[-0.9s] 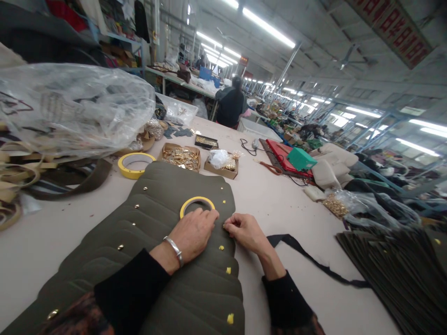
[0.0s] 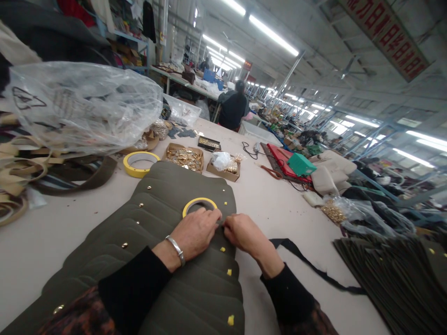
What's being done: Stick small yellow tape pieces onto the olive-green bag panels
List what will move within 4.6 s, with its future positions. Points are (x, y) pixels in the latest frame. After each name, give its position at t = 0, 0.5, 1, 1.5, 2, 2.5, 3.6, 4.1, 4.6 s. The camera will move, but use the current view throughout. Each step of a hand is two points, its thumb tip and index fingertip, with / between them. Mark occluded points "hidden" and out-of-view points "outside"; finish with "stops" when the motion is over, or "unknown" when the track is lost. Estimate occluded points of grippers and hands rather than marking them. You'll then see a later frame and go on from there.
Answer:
yellow tape roll: (200, 211) (203, 206) (205, 212) (204, 213) (203, 204) (199, 195) (198, 197) (198, 196) (203, 195)
left hand: (214, 224)/(219, 223) (215, 218)/(220, 218) (217, 223)/(226, 204) (219, 222)/(221, 226) (217, 211)/(216, 214) (212, 207)/(213, 207) (210, 210)/(214, 209) (214, 207)/(215, 209) (213, 207)/(223, 192)
right hand: (228, 228)/(224, 234) (233, 228)/(225, 230) (227, 224)/(220, 222) (230, 225)/(225, 227) (235, 202)/(234, 204) (233, 203)/(232, 205) (231, 216)/(226, 218) (230, 216)/(226, 224) (232, 208)/(225, 205)

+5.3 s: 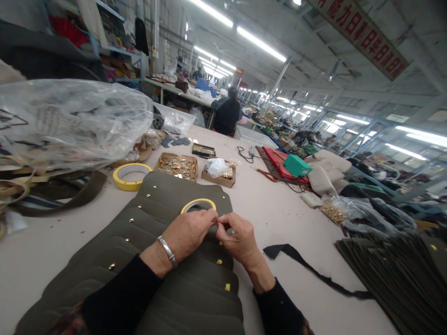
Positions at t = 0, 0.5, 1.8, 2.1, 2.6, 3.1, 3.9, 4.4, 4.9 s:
yellow tape roll: (198, 211) (197, 208) (195, 208) (200, 211) (207, 218) (207, 212) (197, 210) (196, 205) (203, 210)
left hand: (212, 221)/(214, 224) (211, 220)/(211, 223) (208, 221)/(210, 223) (211, 220)/(218, 214) (216, 225)/(222, 217) (218, 222)/(217, 226) (210, 223)/(211, 226) (210, 218)/(211, 220) (215, 215)/(217, 216)
right hand: (222, 224)/(216, 227) (229, 212)/(228, 216) (225, 215)/(224, 221) (229, 227)/(223, 230) (226, 225)/(219, 228) (231, 216)/(230, 219) (230, 218)/(228, 214) (230, 219)/(226, 224) (231, 228)/(230, 233)

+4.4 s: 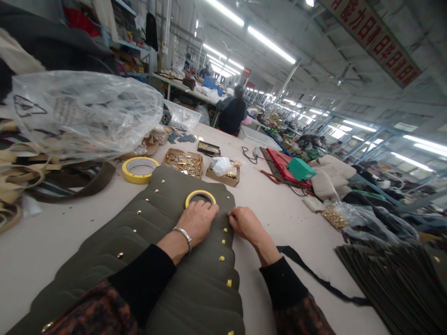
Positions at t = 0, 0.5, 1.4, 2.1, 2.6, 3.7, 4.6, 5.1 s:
yellow tape roll: (200, 202) (208, 207) (206, 211) (201, 204) (199, 204) (205, 211) (209, 210) (198, 204)
left hand: (214, 215)/(214, 217) (219, 213)/(221, 214) (219, 216)/(220, 220) (210, 217)/(213, 222) (210, 216)/(212, 220) (216, 217)/(225, 205) (218, 216)/(218, 220) (209, 217)/(211, 220)
right hand: (232, 217)/(228, 222) (234, 226)/(232, 231) (228, 220)/(224, 223) (232, 213)/(230, 218) (237, 211)/(234, 209) (232, 219)/(227, 214) (231, 213)/(229, 217) (230, 221)/(227, 226)

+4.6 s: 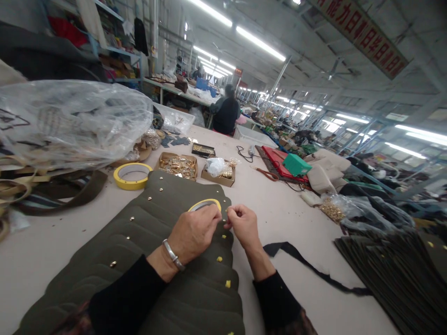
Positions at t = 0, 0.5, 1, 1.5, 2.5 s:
yellow tape roll: (205, 212) (194, 207) (194, 207) (194, 206) (205, 212)
left hand: (215, 217)/(214, 221) (206, 219)/(208, 223) (205, 220)/(208, 223) (206, 220)/(208, 223) (216, 220)/(221, 202)
right hand: (228, 214)/(227, 218) (228, 222)/(225, 227) (232, 216)/(227, 214) (227, 220)/(224, 227) (228, 218)/(223, 215)

